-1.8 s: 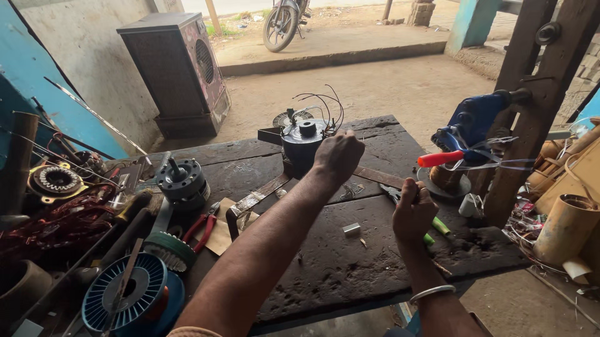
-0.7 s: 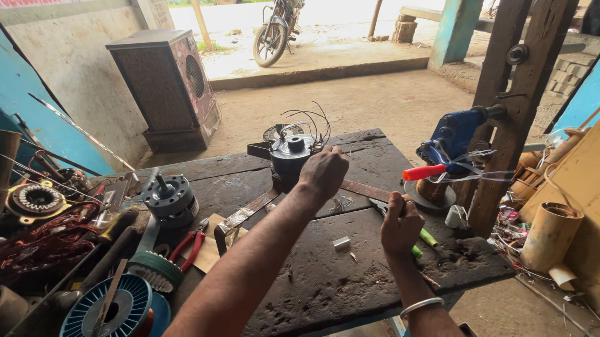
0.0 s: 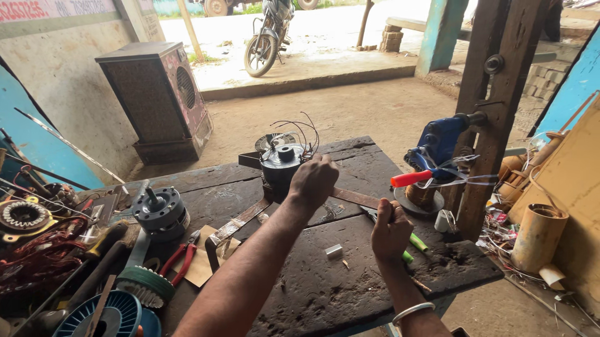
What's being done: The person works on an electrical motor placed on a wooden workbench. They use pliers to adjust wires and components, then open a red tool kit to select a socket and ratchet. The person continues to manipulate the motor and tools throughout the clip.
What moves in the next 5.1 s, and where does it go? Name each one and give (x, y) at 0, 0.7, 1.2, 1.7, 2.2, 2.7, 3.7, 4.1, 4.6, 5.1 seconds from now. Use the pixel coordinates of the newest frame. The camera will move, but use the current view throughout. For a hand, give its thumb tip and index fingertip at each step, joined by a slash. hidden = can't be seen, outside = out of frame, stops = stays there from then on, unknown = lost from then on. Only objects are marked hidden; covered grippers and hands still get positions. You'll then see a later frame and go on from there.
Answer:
left hand: (328, 178)/(327, 171) (323, 175)/(324, 173) (326, 169)/(327, 172) (319, 182)/(317, 185) (296, 213)/(291, 202) (291, 213)/(288, 214) (310, 240)/(306, 239) (329, 324)/(329, 326) outside outside
right hand: (386, 200)/(383, 217) (384, 200)/(382, 217) (384, 200)/(381, 215) (383, 200)/(381, 217) (384, 201)/(383, 218) (385, 201)/(384, 219) (382, 198)/(382, 213) (362, 313)/(346, 293) outside outside

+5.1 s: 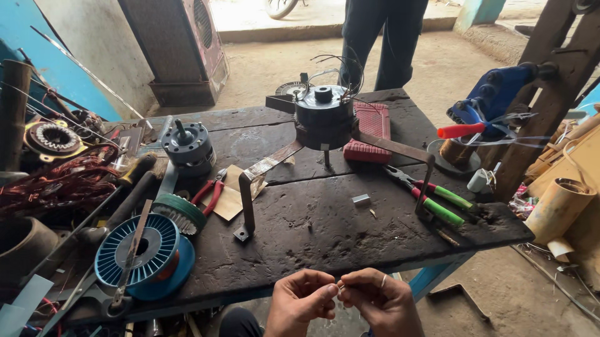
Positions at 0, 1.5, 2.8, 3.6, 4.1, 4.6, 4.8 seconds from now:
left hand: (330, 287)/(332, 284) (323, 312)/(326, 308) (276, 292)/(273, 286) (271, 284)/(267, 280) (269, 270)/(266, 268) (319, 270)/(316, 247) (298, 265)/(290, 249)
right hand: (346, 295)/(344, 283) (332, 320)/(330, 308) (300, 234)/(298, 238) (303, 236)/(304, 227) (308, 212)/(303, 216) (301, 242)/(302, 260) (361, 273)/(395, 289)

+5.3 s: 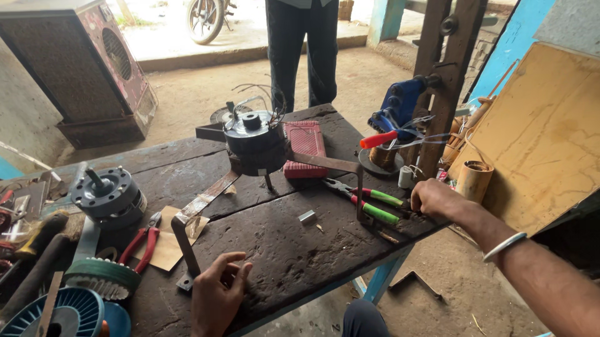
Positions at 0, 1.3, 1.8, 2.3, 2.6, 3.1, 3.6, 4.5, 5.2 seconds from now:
red socket tool kit case: (305, 148) (301, 150) (304, 152) (314, 106) (323, 62) (293, 265) (265, 263) (260, 278) (263, 283)
right hand: (422, 209)/(408, 208) (288, 148)/(305, 146) (286, 152)/(299, 144) (293, 84)/(313, 84) (325, 63)/(335, 56) (298, 272)/(298, 247) (302, 273)/(303, 232) (287, 289)/(287, 270) (273, 268)/(287, 258)

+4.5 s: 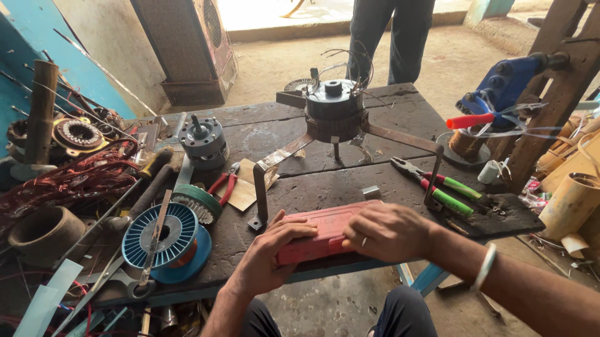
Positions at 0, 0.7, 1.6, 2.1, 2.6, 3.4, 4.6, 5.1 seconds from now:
red socket tool kit case: (323, 232) (326, 237) (344, 216) (343, 219) stops
ratchet wrench: hidden (335, 237) (335, 237) (335, 237) (335, 237) hidden (335, 229) (358, 235)
left hand: (295, 262)/(312, 231) (306, 265)/(273, 202) (293, 256)/(291, 217) (290, 250)/(294, 231) (285, 245)/(288, 229) (283, 243)/(286, 231) (282, 237)/(281, 230) (281, 237)/(280, 229)
right hand: (346, 249)/(349, 231) (337, 226)/(351, 221) (357, 160)/(360, 153) (347, 189)/(343, 182) (298, 252)/(302, 241) (310, 238)/(307, 233) (365, 259)/(363, 240) (392, 264)/(388, 246)

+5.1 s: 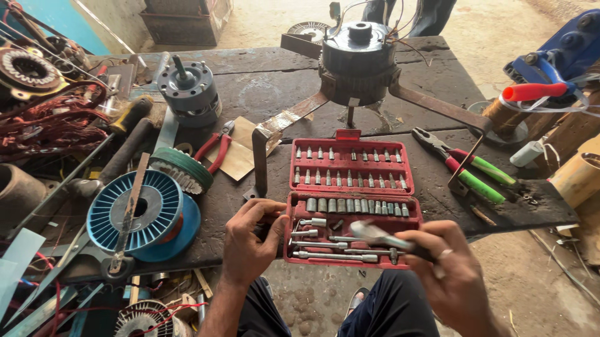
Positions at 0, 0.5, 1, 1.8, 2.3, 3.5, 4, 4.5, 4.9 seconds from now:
ratchet wrench: (392, 241) (464, 247) (471, 254) (471, 265) (462, 268) (461, 289) (448, 305) (427, 295) (422, 294)
short socket extension bar: (305, 233) (305, 233) (309, 233) (307, 230) (303, 226) (348, 255) (361, 274) stops
left hand: (283, 216)/(282, 207) (280, 218)/(280, 206) (302, 237)/(302, 232) (298, 235)/(300, 226) (293, 229)/(305, 222) (339, 270)/(339, 257) (352, 281)/(349, 266) (359, 285)/(355, 270) (358, 282)/(353, 270)
right hand: (410, 256)/(407, 234) (483, 260)/(461, 246) (482, 266)/(460, 250) (474, 274)/(454, 256) (467, 275)/(448, 257) (456, 297)/(446, 269) (437, 309)/(438, 280) (422, 301)/(424, 273) (419, 302)/(421, 273)

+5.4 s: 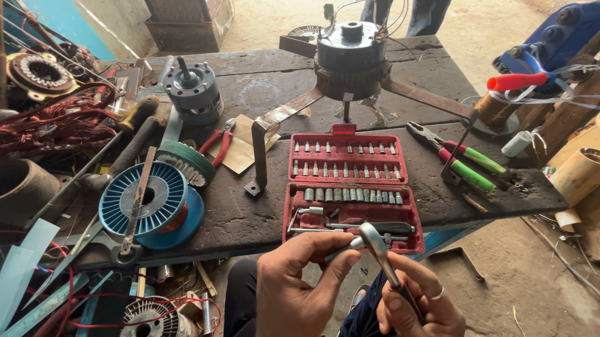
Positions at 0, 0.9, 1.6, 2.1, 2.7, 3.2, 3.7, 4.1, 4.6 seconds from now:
ratchet wrench: (388, 268) (436, 240) (428, 176) stops
short socket extension bar: (346, 248) (309, 245) (290, 221) (311, 210) (309, 222) (307, 221) (307, 221) hidden hidden
left hand: (355, 255)/(347, 238) (311, 253)/(309, 241) (289, 228)/(297, 218) (304, 219)/(313, 206) (304, 226)/(310, 217) (285, 192)/(289, 182) (307, 190)/(311, 179) (346, 192)/(348, 181) (375, 196)/(390, 187)
right hand: (390, 293)/(395, 259) (434, 269)/(444, 248) (429, 186)/(432, 171) (435, 182)/(435, 168) stops

